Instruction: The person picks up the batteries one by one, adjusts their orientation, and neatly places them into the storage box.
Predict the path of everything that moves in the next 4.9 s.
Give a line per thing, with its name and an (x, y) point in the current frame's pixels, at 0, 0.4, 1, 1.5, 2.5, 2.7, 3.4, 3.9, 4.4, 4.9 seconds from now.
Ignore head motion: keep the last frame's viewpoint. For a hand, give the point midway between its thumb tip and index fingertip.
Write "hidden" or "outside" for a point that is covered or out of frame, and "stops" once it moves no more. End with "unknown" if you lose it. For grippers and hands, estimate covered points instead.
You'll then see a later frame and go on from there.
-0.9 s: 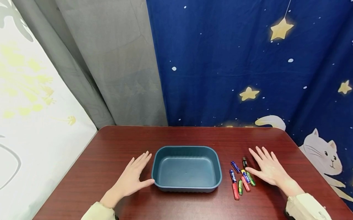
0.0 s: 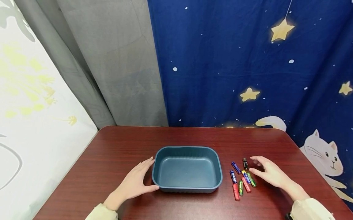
green battery: (252, 180) (252, 180) (252, 180) (252, 180) (238, 168) (233, 164) (208, 155) (194, 157) (182, 161) (173, 165)
right hand: (247, 165) (248, 177) (249, 181) (249, 182) (235, 170) (230, 168) (205, 157) (189, 158) (178, 163) (169, 167)

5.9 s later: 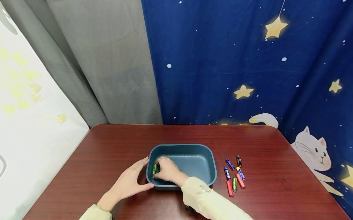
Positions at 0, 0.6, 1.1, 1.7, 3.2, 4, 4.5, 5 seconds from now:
blue and yellow battery: (241, 174) (241, 174) (241, 174) (241, 174) (241, 174) (241, 175) (243, 175) (233, 167)
right hand: (151, 172) (150, 171) (154, 165) (171, 160) (239, 177) (237, 177) (239, 177) (229, 168)

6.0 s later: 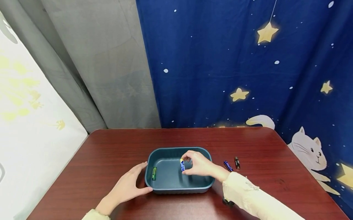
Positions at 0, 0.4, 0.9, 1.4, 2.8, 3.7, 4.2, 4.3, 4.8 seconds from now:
blue and yellow battery: (183, 166) (166, 169) (161, 172) (158, 173) stops
red battery: (239, 182) (239, 182) (239, 182) (239, 182) (239, 182) (239, 182) (239, 182) (239, 182) (230, 168)
right hand: (179, 167) (161, 171) (157, 174) (154, 176) (197, 157) (235, 181) (234, 184) (234, 184) (227, 171)

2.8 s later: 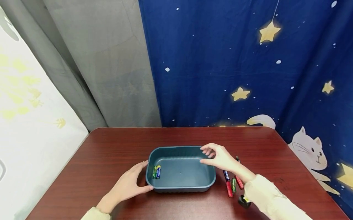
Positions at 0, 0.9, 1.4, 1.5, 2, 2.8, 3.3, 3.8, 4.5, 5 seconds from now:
red battery: (239, 182) (239, 182) (239, 181) (239, 181) (231, 167) (193, 158) (178, 160) (168, 166) (163, 171) (162, 171)
right hand: (198, 156) (236, 180) (235, 183) (235, 183) (227, 170) (188, 160) (173, 162) (163, 169) (158, 175) (157, 173)

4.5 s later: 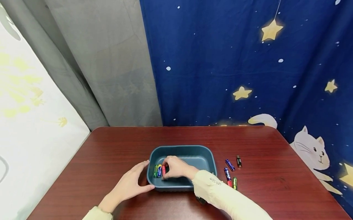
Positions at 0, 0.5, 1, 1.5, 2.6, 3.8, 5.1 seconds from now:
green battery: (235, 184) (235, 184) (235, 184) (235, 184) (235, 184) (235, 184) (229, 166)
right hand: (159, 174) (158, 172) (158, 170) (162, 166) (208, 155) (232, 186) (226, 167)

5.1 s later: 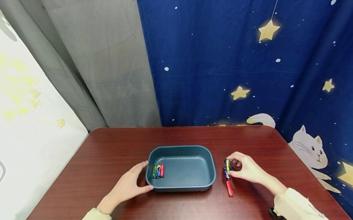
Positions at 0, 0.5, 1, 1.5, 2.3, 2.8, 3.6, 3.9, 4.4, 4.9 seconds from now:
green battery: (228, 166) (203, 159) (189, 159) (175, 166) (167, 171) stops
right hand: (224, 167) (200, 161) (185, 161) (171, 168) (164, 172) (160, 173) (163, 164) (173, 155) (211, 146) (234, 153)

